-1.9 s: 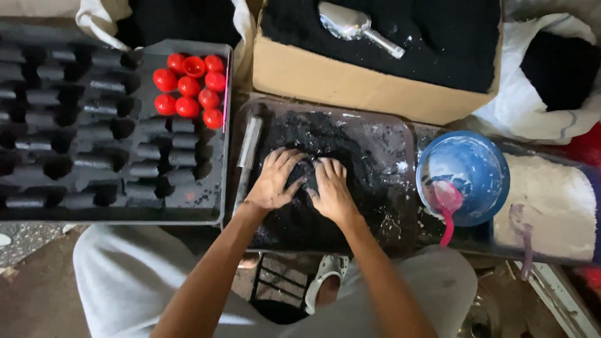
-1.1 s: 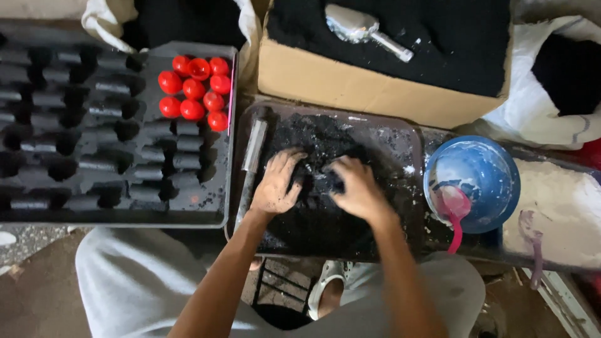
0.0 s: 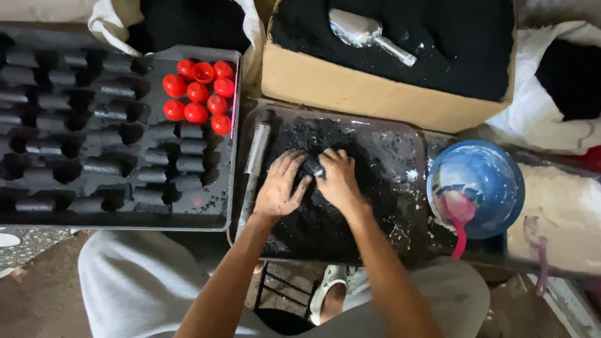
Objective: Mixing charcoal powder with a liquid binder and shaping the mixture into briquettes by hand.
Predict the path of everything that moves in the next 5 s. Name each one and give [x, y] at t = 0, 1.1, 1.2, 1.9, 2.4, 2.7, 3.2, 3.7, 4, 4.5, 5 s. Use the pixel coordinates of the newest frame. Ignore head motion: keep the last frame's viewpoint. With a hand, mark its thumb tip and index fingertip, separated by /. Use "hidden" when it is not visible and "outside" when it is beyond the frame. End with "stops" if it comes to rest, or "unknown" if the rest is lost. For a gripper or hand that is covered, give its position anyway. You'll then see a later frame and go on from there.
right hand: [318, 178]/[319, 163] [322, 199]/[329, 173] [323, 195]/[328, 169] [339, 198]/[342, 167] [312, 198]/[327, 165] [318, 185]/[323, 166] [327, 198]/[330, 170] [303, 213]/[324, 177] [312, 198]/[320, 172] [311, 186]/[318, 178] [321, 198]/[325, 157]

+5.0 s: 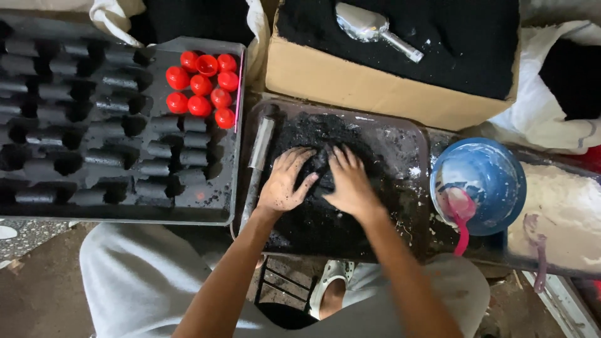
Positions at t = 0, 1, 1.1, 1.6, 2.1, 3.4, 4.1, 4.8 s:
left hand: [318, 177]/[315, 153] [314, 173]/[315, 164] [313, 173]/[314, 166] [314, 174]/[314, 168] [314, 174]/[313, 168] [311, 174]/[310, 173] stops
right hand: [326, 196]/[330, 155] [340, 201]/[338, 164] [353, 194]/[351, 185] [349, 183]/[345, 189] [348, 187]/[343, 189] [354, 172]/[351, 155] [334, 175]/[336, 159] [323, 184]/[324, 168]

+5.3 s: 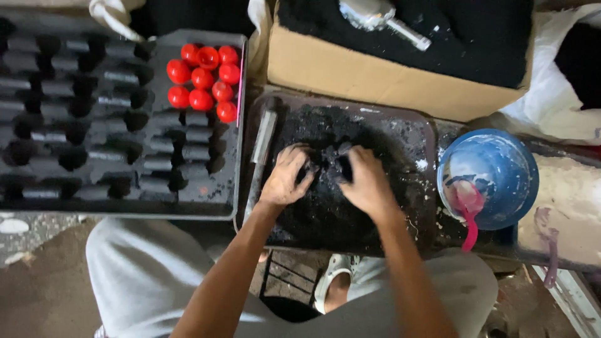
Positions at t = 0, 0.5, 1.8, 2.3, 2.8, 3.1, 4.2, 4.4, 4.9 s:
black charcoal mixture: [325, 169] [326, 170] [324, 172] [323, 170] [337, 171] stops
left hand: [316, 171]/[309, 166] [317, 168]/[312, 155] [319, 171]/[319, 150] [321, 171]/[320, 153] [336, 183]/[332, 136] [329, 175]/[331, 149] [317, 175]/[324, 148] [317, 171]/[325, 151] [314, 177]/[315, 141]
right hand: [337, 181]/[343, 157] [337, 176]/[340, 159] [312, 195]/[331, 164] [323, 184]/[328, 167] [338, 200]/[339, 157] [337, 198]/[348, 161] [342, 195]/[356, 165] stops

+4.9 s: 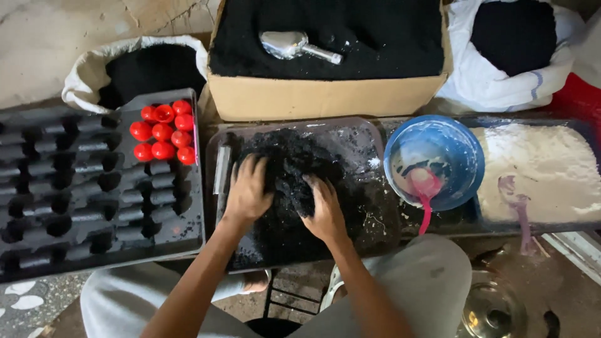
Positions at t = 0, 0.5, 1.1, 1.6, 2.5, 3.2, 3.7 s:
left hand: [271, 193]/[265, 161] [275, 200]/[266, 169] [270, 204]/[278, 175] [269, 192]/[278, 177] [289, 188]/[293, 168] [281, 195]/[284, 172] [285, 185]/[289, 170]
right hand: [298, 204]/[305, 177] [297, 207]/[301, 177] [296, 212]/[299, 178] [302, 202]/[297, 178] [310, 185]/[305, 173] [321, 187]/[321, 186] [317, 182]/[319, 174]

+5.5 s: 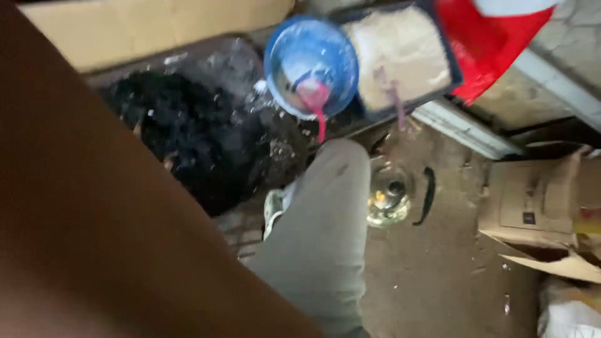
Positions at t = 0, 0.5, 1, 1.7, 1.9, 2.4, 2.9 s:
black charcoal mixture: [178, 131] [202, 118] [195, 140] stops
left hand: [199, 153]/[176, 109] [205, 134]/[174, 95] [195, 152]/[185, 126] [193, 146]/[189, 129] [187, 146]/[179, 130] [193, 138]/[178, 112] [182, 128]/[181, 123]

